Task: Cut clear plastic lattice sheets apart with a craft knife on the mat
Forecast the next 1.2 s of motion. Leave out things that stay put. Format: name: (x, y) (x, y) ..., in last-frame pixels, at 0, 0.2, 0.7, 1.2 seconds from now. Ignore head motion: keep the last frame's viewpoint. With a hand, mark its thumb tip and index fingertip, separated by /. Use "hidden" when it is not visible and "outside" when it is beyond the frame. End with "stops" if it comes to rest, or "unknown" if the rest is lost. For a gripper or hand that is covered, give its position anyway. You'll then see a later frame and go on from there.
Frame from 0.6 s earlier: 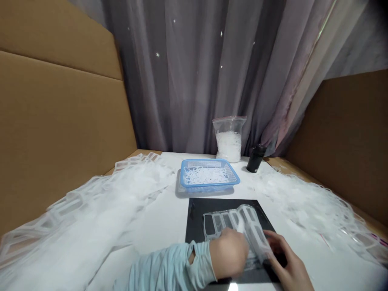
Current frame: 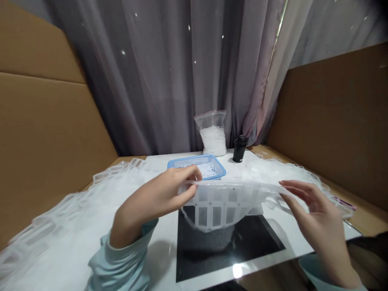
clear plastic lattice sheet: (226, 202) (230, 229) stops
left hand: (195, 185)/(198, 186) (192, 206)/(191, 206) (199, 215)/(194, 213) (197, 213)/(194, 212)
right hand: (283, 191)/(284, 187) (265, 209)/(274, 218) (254, 213)/(259, 208) (226, 196)/(230, 195)

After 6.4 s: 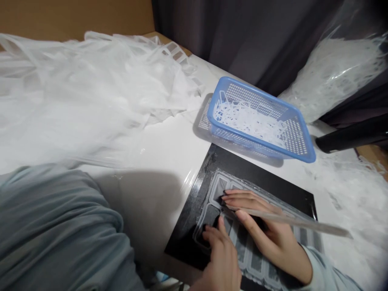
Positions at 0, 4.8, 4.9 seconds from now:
long flat metal craft knife: (290, 221) (263, 261) (274, 257)
small clear rectangular plastic piece: hidden (230, 194) (239, 195)
right hand: (238, 214)/(226, 205) (247, 228)/(230, 209) (251, 219)/(236, 202)

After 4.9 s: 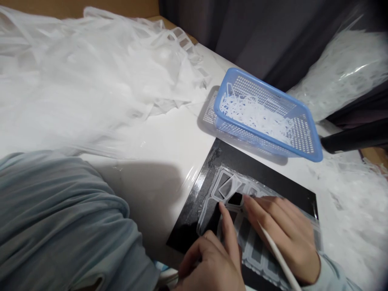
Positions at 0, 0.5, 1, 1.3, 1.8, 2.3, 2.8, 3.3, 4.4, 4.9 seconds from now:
clear plastic lattice sheet: (255, 228) (256, 226) (260, 225) (260, 225) (261, 226) (259, 227) (259, 225) (260, 226) (265, 232) (264, 230)
long flat metal craft knife: (277, 254) (327, 231) (327, 240) (327, 244) (283, 279) (344, 230) (340, 235) (340, 234) (371, 223) (345, 232)
small clear rectangular plastic piece: (244, 192) (283, 184) (287, 187) stops
left hand: (201, 247)/(214, 212) (215, 252)/(217, 220) (229, 251)/(235, 216) (236, 251)/(234, 215) (237, 250)/(234, 216) (238, 257)/(233, 215) (239, 257)/(232, 217) (239, 260)/(230, 218) (235, 262)/(233, 217) (229, 260)/(232, 217)
right hand: (254, 215)/(240, 199) (286, 194)/(284, 190) (263, 220)/(261, 218) (263, 223)/(261, 220) (266, 234)/(248, 226) (303, 198)/(301, 198) (277, 219)/(275, 226) (276, 219)/(274, 226) (321, 206)/(327, 210) (289, 223)/(290, 230)

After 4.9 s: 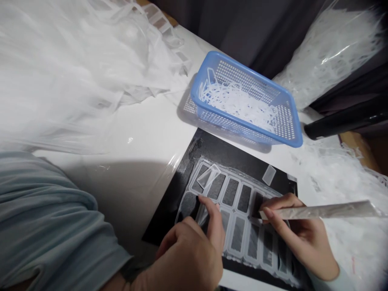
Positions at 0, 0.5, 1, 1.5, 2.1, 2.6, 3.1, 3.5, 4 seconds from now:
long flat metal craft knife: (316, 213) (326, 242) (326, 247) (365, 249) (334, 216) (331, 217) (301, 282) (358, 263) (381, 234)
left hand: (210, 249)/(214, 207) (217, 253)/(213, 208) (204, 251)/(207, 208) (202, 236)/(211, 207) (203, 238)/(207, 206) stops
right hand: (267, 208)/(268, 215) (266, 220)/(264, 223) (288, 210)/(289, 215) (304, 192)/(305, 196) (279, 211)/(283, 221) (277, 212)/(281, 223) (274, 225)/(266, 235) (311, 206)/(304, 203) (310, 201)/(322, 197)

